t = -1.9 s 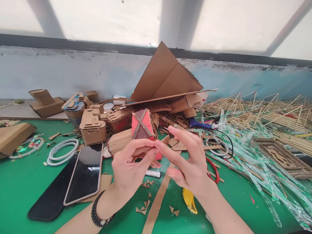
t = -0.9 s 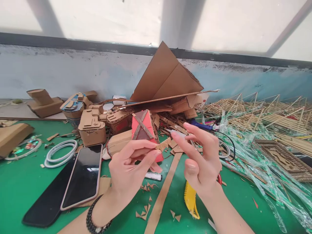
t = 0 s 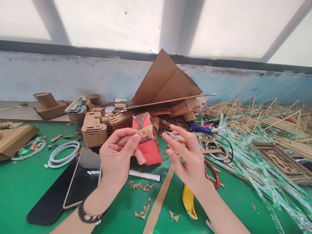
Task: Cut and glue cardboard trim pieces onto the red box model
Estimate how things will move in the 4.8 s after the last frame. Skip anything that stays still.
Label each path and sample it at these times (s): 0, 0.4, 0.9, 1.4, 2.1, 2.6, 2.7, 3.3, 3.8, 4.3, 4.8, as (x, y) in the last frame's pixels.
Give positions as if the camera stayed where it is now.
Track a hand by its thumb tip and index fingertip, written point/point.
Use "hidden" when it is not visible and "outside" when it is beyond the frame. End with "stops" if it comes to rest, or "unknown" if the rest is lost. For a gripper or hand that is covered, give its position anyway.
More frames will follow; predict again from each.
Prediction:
small zigzag cardboard trim strip: (144, 131) (137, 125) (136, 127) (169, 156) (169, 152) (148, 141) (145, 141) (153, 140) (158, 139) stops
red cardboard box model: (146, 138) (146, 138) (146, 138) (146, 138) (146, 138) (146, 138) (146, 138) (146, 139) (153, 136) stops
left hand: (142, 133)/(135, 133) (135, 129)/(127, 129) (133, 131)/(127, 131) (163, 156)/(160, 157) (156, 147)/(158, 156) (133, 150)/(123, 115) (145, 159)/(132, 113) (155, 152)/(148, 123) (154, 148)/(156, 132) (153, 146)/(156, 138) (153, 147)/(157, 140)
right hand: (171, 148)/(163, 135) (187, 130)/(175, 128) (176, 138)/(183, 143) (171, 155)/(170, 164) (173, 152)/(172, 156) (152, 144)/(151, 141) (147, 144)/(144, 141) (154, 142)/(153, 139) (159, 142)/(158, 138) (160, 142)/(159, 137) (163, 143)/(161, 138)

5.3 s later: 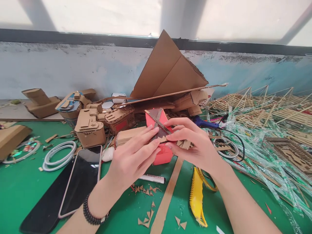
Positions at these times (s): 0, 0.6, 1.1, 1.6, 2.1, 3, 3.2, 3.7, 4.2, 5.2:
small zigzag cardboard trim strip: (163, 139) (166, 141) (166, 141) (166, 141) (166, 141) (167, 144) (162, 141) (149, 143) stops
red cardboard box model: (158, 135) (159, 134) (160, 135) (159, 135) (160, 135) (161, 137) (159, 138) (152, 139) stops
left hand: (156, 150)/(163, 145) (155, 149)/(167, 142) (155, 148)/(165, 141) (155, 148)/(165, 142) (154, 148)/(163, 145) (152, 149)/(165, 143) (150, 150)/(159, 137) (134, 146)/(137, 145) (119, 148)/(122, 139) (111, 143)/(113, 145)
right hand: (169, 145)/(168, 144) (169, 144)/(169, 143) (169, 144)/(164, 143) (168, 143)/(170, 140) (169, 143)/(172, 144) (169, 145)/(170, 126) (166, 144)/(169, 127) (187, 134)/(185, 132) (181, 129)/(175, 133) (176, 129)/(172, 127)

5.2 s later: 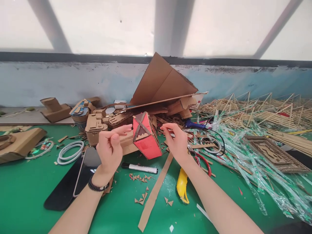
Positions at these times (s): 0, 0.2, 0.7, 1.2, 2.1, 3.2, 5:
left hand: (115, 136)/(117, 138) (120, 132)/(118, 134) (114, 135)/(118, 137) (112, 132)/(109, 136) (111, 132)/(114, 138) (115, 131)/(118, 136) unknown
right hand: (164, 128)/(162, 127) (166, 129)/(160, 128) (165, 126)/(170, 131) (166, 128)/(166, 136) (165, 128)/(169, 135) (166, 128)/(166, 130) (170, 126)/(166, 120)

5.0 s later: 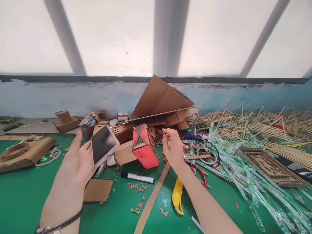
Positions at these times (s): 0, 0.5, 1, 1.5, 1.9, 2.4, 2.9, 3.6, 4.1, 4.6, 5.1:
smartphone in pale pink case: hidden (121, 133) (134, 140) (139, 146) (138, 145) (140, 145) (137, 145) (107, 156) (91, 173) (95, 176) (95, 176)
right hand: (166, 137)/(162, 131) (166, 136)/(162, 131) (164, 137)/(160, 133) (163, 139)/(159, 135) (163, 139)/(158, 135) (163, 139)/(158, 135) (163, 139)/(158, 135) (160, 138)/(162, 142) (161, 137)/(163, 139) (159, 138)/(163, 141) (160, 138)/(161, 138)

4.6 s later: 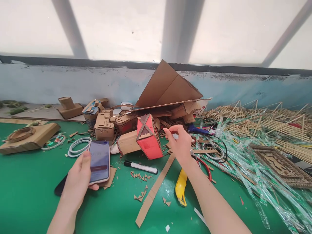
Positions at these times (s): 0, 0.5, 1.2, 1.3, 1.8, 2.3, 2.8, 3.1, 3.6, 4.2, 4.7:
right hand: (165, 129)/(169, 133) (166, 129)/(166, 130) (169, 128)/(168, 128) (168, 127)/(169, 130) (167, 130)/(148, 133) (156, 143)/(145, 136) (155, 145)/(145, 136) (157, 144)/(146, 135) (156, 146)/(146, 135) (156, 148)/(145, 135) (155, 150)/(144, 135)

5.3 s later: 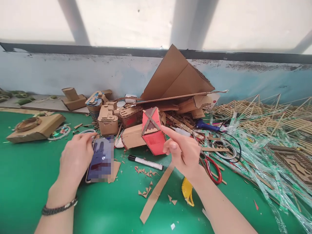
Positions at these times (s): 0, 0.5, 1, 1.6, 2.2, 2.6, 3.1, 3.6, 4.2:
smartphone in pale pink case: (100, 159) (100, 159) (101, 157) (100, 146) (102, 156) (101, 157) (94, 155) stops
left hand: (95, 135)/(98, 136) (87, 153)/(98, 146) (114, 145)/(90, 134) (114, 143)/(83, 122) (110, 148)/(89, 130) (109, 145)/(92, 133) (85, 131)/(87, 134) (140, 95)/(131, 100) (131, 118)/(130, 120)
right hand: (171, 143)/(158, 128) (170, 142)/(158, 130) (169, 142)/(158, 131) (170, 141)/(159, 131) (170, 141)/(158, 130) (169, 141)/(158, 131) (170, 141)/(158, 131) (177, 130)/(168, 123) (168, 134)/(160, 127)

